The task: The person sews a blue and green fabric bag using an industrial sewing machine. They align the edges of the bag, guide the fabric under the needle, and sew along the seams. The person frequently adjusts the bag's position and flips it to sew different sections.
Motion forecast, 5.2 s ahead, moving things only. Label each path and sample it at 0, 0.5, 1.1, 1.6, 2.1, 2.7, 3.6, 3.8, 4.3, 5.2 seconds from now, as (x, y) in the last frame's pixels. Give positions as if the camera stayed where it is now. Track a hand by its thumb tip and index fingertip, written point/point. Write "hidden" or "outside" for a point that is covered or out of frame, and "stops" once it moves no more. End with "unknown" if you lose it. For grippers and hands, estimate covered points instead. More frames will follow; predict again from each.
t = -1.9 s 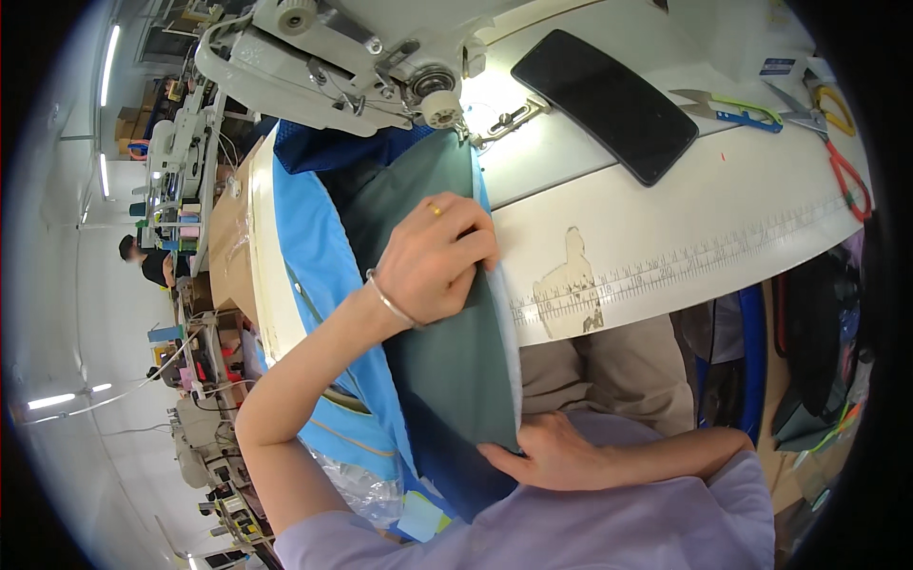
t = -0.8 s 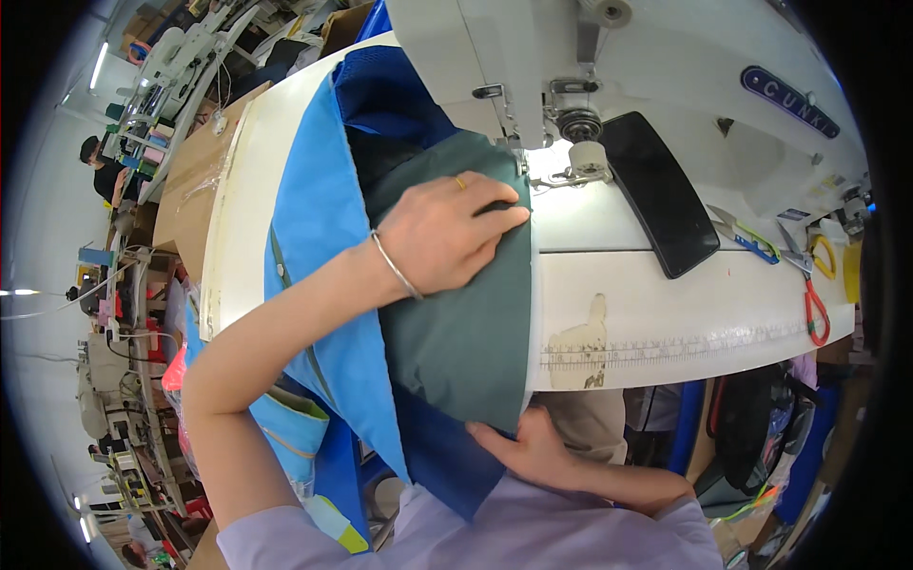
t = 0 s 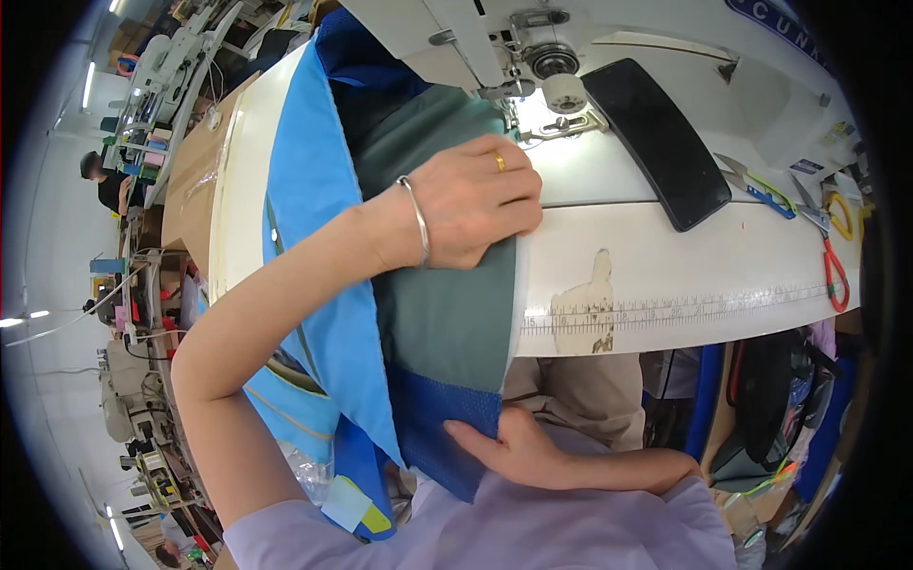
blue and green fabric bag: (392, 264) (393, 253) (398, 270) (391, 267) (386, 267) (391, 262) (393, 228) (390, 230) (391, 227) (386, 201)
left hand: (502, 222)/(519, 221) (486, 333)/(497, 326) (481, 239)/(509, 236) (469, 228)/(489, 232) (467, 280)/(515, 249) (471, 297)/(514, 254) (492, 207)/(532, 183) (496, 202)/(521, 197) (489, 298)/(522, 263) (481, 203)/(512, 189)
right hand: (447, 431)/(452, 428) (451, 447)/(457, 434) (448, 470)/(460, 449) (453, 466)/(487, 460) (462, 440)/(485, 442) (475, 449)/(473, 442) (492, 368)/(484, 394) (488, 387)/(490, 402) (491, 401)/(498, 415) (514, 323)/(462, 347)

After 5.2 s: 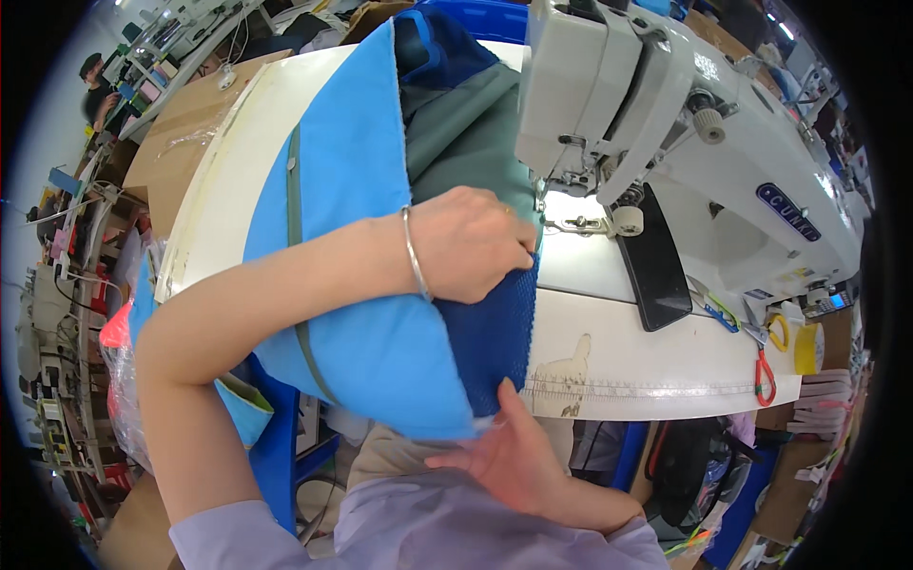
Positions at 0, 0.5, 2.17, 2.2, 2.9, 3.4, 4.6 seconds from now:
blue and green fabric bag: (402, 235) (368, 254) (404, 282) (408, 280) (430, 301) (412, 288) (410, 281)
left hand: (488, 266)/(518, 262) (262, 171)/(277, 164) (452, 291)/(495, 242) (467, 309)/(508, 253) (409, 348)/(458, 322) (434, 380)/(496, 365) (409, 382)/(487, 365)
right hand: (494, 379)/(435, 391) (580, 352)/(557, 325) (442, 464)/(438, 444) (442, 465)/(438, 443) (411, 519)/(416, 489) (414, 512)/(420, 486) (488, 429)/(492, 417)

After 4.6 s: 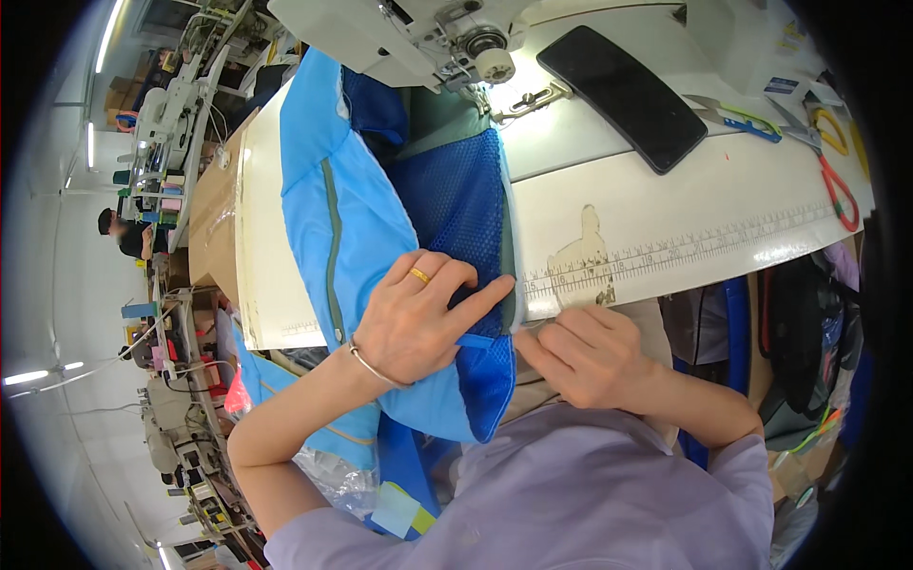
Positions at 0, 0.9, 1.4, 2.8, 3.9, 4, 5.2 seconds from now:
blue and green fabric bag: (399, 235) (397, 240) (399, 242) (392, 217) (393, 200) (397, 191) (402, 209)
left hand: (447, 325)/(507, 281) (481, 204)/(508, 190) (473, 216)/(494, 218) (490, 231)/(493, 163) (476, 185)/(475, 132) (485, 229)/(492, 171) (479, 281)/(504, 240)
right hand: (536, 347)/(531, 333) (517, 358)/(507, 333) (512, 367)/(508, 336) (541, 352)/(528, 329) (546, 277)/(525, 258) (548, 268)/(529, 250) (537, 354)/(528, 328)

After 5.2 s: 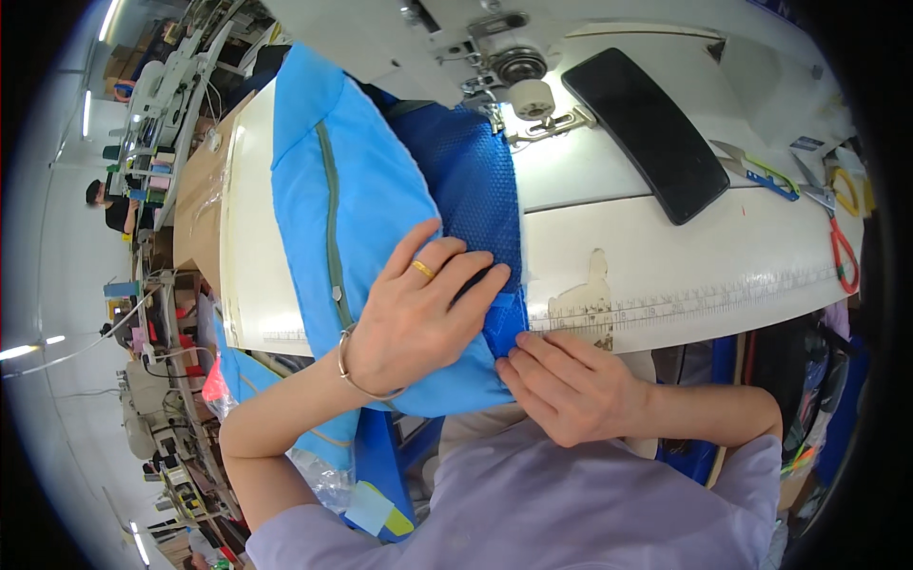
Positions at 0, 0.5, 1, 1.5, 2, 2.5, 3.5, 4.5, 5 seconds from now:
blue and green fabric bag: (397, 228) (386, 195) (378, 158) (378, 167) (377, 165) (376, 167) (374, 165) (368, 142) (362, 131)
left hand: (471, 309)/(502, 272) (485, 302)/(504, 262) (485, 218)/(497, 183) (456, 169)/(468, 141) (455, 171)/(468, 151) (473, 172)/(477, 149) (464, 192)/(496, 177) (468, 146)/(487, 141) (460, 136)/(484, 130)
right hand: (524, 388)/(518, 363) (540, 379)/(521, 351) (536, 305)/(521, 274) (531, 287)/(505, 256) (529, 281)/(508, 255) (531, 278)/(511, 255) (539, 279)/(515, 254) (535, 232)/(518, 206) (528, 217)/(514, 187)

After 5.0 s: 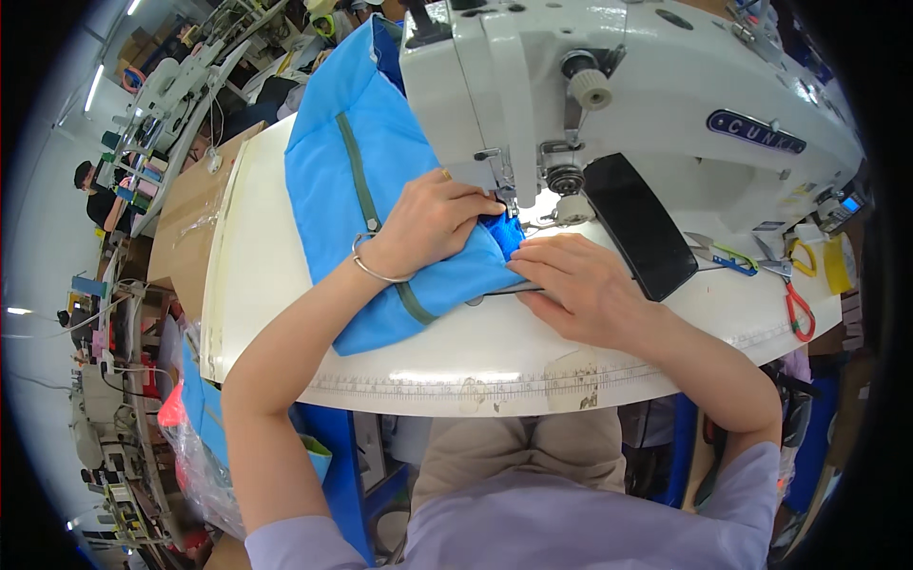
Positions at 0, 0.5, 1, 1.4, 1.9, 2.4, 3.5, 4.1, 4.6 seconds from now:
blue and green fabric bag: (388, 192) (391, 188) (390, 181) (390, 179) (315, 316) (339, 389) (379, 486) (415, 485) (407, 458)
left hand: (471, 212)/(494, 209) (477, 215)/(499, 213) (485, 214)/(507, 211) (493, 214)/(510, 208) (401, 343)/(401, 324) (421, 387)/(404, 368) (411, 493)/(426, 478) (403, 482)/(426, 439) (344, 391)/(379, 343)
right hand: (528, 292)/(520, 265) (585, 177)/(589, 167) (594, 184)/(595, 186) (603, 195)/(602, 198) (539, 371)/(526, 363) (475, 411)/(483, 367) (548, 491)/(529, 483) (533, 445)/(543, 434) (518, 413)/(496, 353)

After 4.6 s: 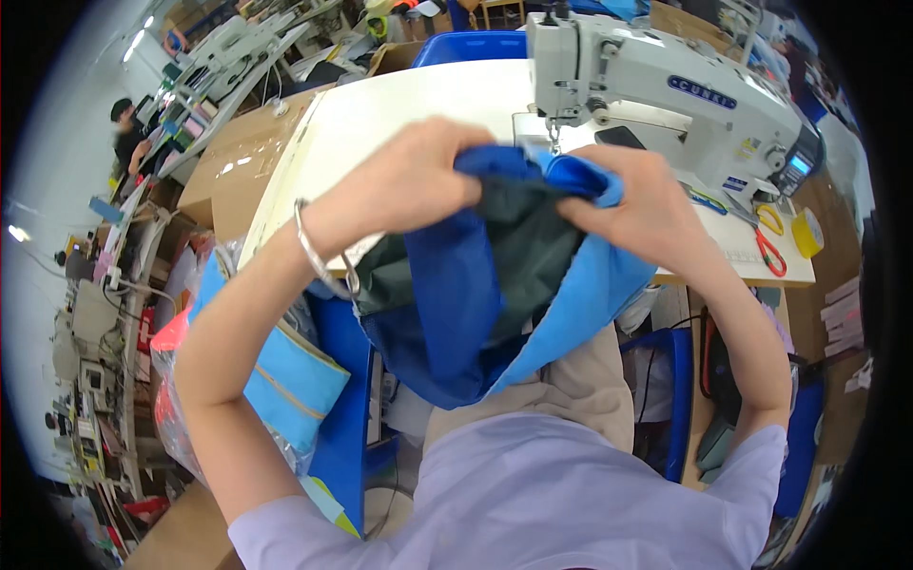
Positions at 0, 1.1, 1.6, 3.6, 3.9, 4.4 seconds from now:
blue and green fabric bag: (492, 271) (461, 209) (351, 147) (358, 213) (429, 214) (465, 213)
left hand: (463, 191)/(490, 169) (513, 211)/(520, 224) (129, 127)/(156, 110) (393, 187)/(401, 168) (491, 195)/(518, 166) (531, 170)/(533, 148)
right hand: (585, 203)/(569, 169) (524, 71)/(486, 67) (456, 252)/(467, 186) (428, 330)/(423, 322) (481, 342)/(469, 312) (530, 339)/(529, 360)

